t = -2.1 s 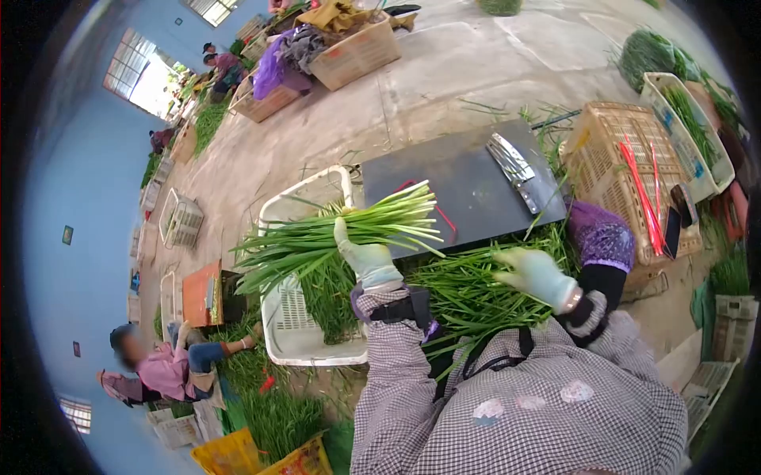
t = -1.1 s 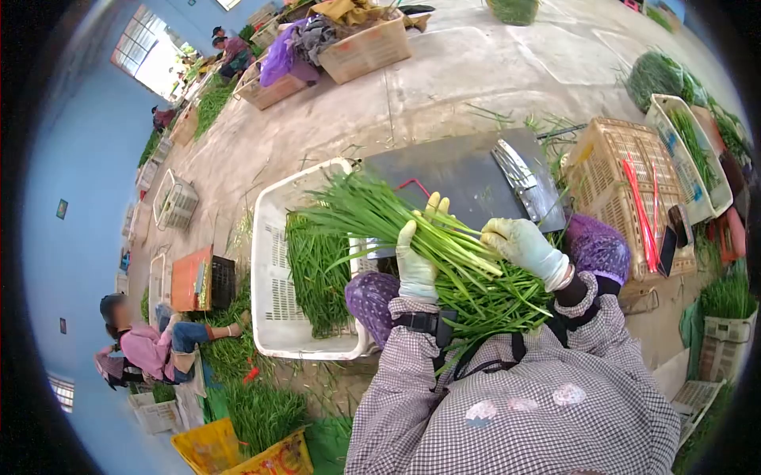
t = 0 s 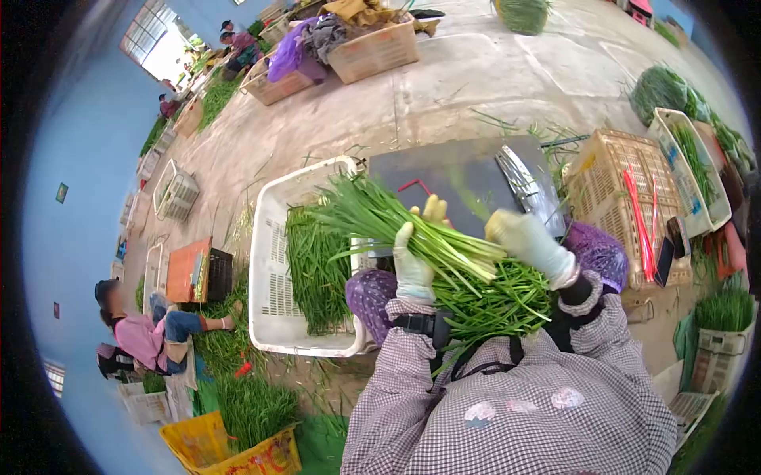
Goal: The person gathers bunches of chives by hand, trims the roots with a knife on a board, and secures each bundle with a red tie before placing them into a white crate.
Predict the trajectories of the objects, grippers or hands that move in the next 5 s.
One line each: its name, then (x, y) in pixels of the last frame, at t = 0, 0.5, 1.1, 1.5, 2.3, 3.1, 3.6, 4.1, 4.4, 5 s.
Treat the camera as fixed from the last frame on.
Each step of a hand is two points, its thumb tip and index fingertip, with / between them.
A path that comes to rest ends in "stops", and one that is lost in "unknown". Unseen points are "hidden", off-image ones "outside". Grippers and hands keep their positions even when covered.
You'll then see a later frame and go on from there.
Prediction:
trimmed bunch of chives: (407, 232) (388, 226) (375, 206) (507, 193) (499, 151) (464, 120) (426, 201) (430, 193) stops
red tie: (421, 185) (421, 185) (421, 185) (421, 185) (421, 185) (448, 193) (464, 181) (464, 204) stops
left hand: (410, 223)/(418, 208) (395, 216)/(397, 207) (424, 200)/(419, 189) (469, 200)/(481, 188) (423, 199)/(427, 183) (420, 208)/(421, 206) (466, 206)/(471, 210) (304, 222)/(308, 215) (276, 310)/(281, 304) (363, 308)/(349, 306)
right hand: (492, 228)/(493, 229) (469, 282)/(461, 284) (490, 239)/(506, 201) (487, 240)/(483, 220) (507, 170)/(494, 173) (465, 147)/(467, 144) (473, 200)/(469, 182) (471, 313)/(453, 288) (466, 306)/(453, 282) (453, 292)/(440, 283)

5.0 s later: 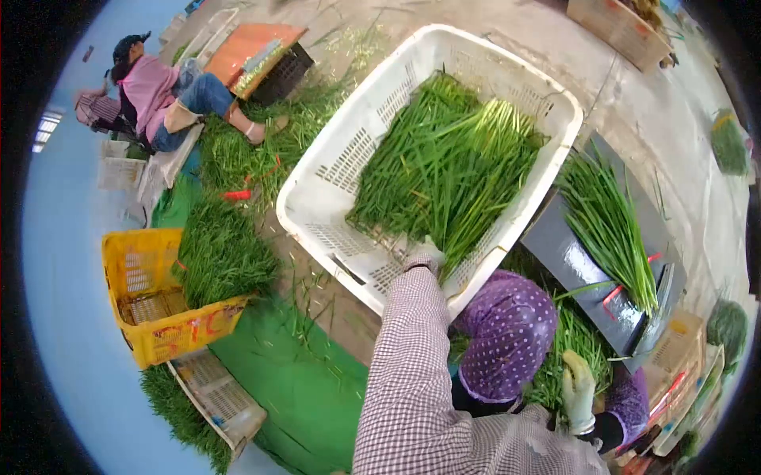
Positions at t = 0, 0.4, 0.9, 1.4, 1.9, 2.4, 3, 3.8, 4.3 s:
loose bunch of long chives: (470, 202) (472, 201) (472, 209) (468, 210) (472, 214) (366, 237) (669, 313) (622, 347) (621, 342)
left hand: (438, 256)/(421, 234) (459, 266)/(428, 237) (459, 252)/(453, 255) (474, 259)/(471, 264) (459, 256)/(467, 261) (358, 319)/(413, 292) (619, 412)/(626, 393) (591, 377)/(590, 371) (582, 377)/(586, 371)
right hand: (566, 372)/(566, 356) (566, 349)/(563, 335) (571, 351)/(570, 337) (570, 354)/(569, 341) (585, 345)/(582, 333) (549, 333)/(548, 313) (673, 391)/(673, 350) (602, 396)/(610, 371) (596, 397)/(600, 374)

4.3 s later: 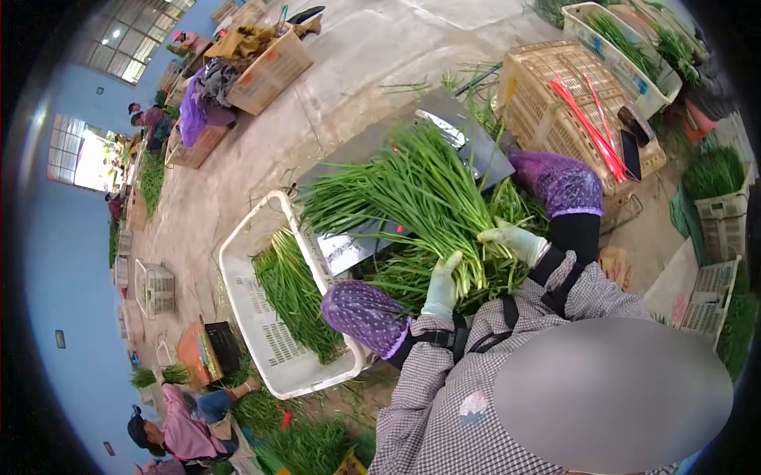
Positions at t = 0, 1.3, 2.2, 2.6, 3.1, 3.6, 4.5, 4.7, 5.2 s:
loose bunch of long chives: (440, 202) (445, 126) (392, 139) (394, 160) (349, 110) (428, 112) (363, 272) (371, 296) (376, 287)
small handful of chives: hidden (230, 384) (264, 273) (274, 271) stops
left hand: (456, 253)/(459, 244) (277, 387)/(277, 378) (278, 281)/(283, 284) (411, 227)/(419, 205) (415, 139)/(404, 126) (466, 145)/(427, 103) (396, 267)/(392, 264) (356, 287)/(356, 284) (364, 279)/(363, 275)
right hand: (480, 243)/(482, 222) (501, 171)/(488, 162) (428, 181)/(423, 172) (449, 233)/(435, 228) (445, 180)/(427, 120) (428, 152)/(428, 79) (462, 151)/(462, 137) (478, 161)/(481, 157) (477, 168)/(481, 162)

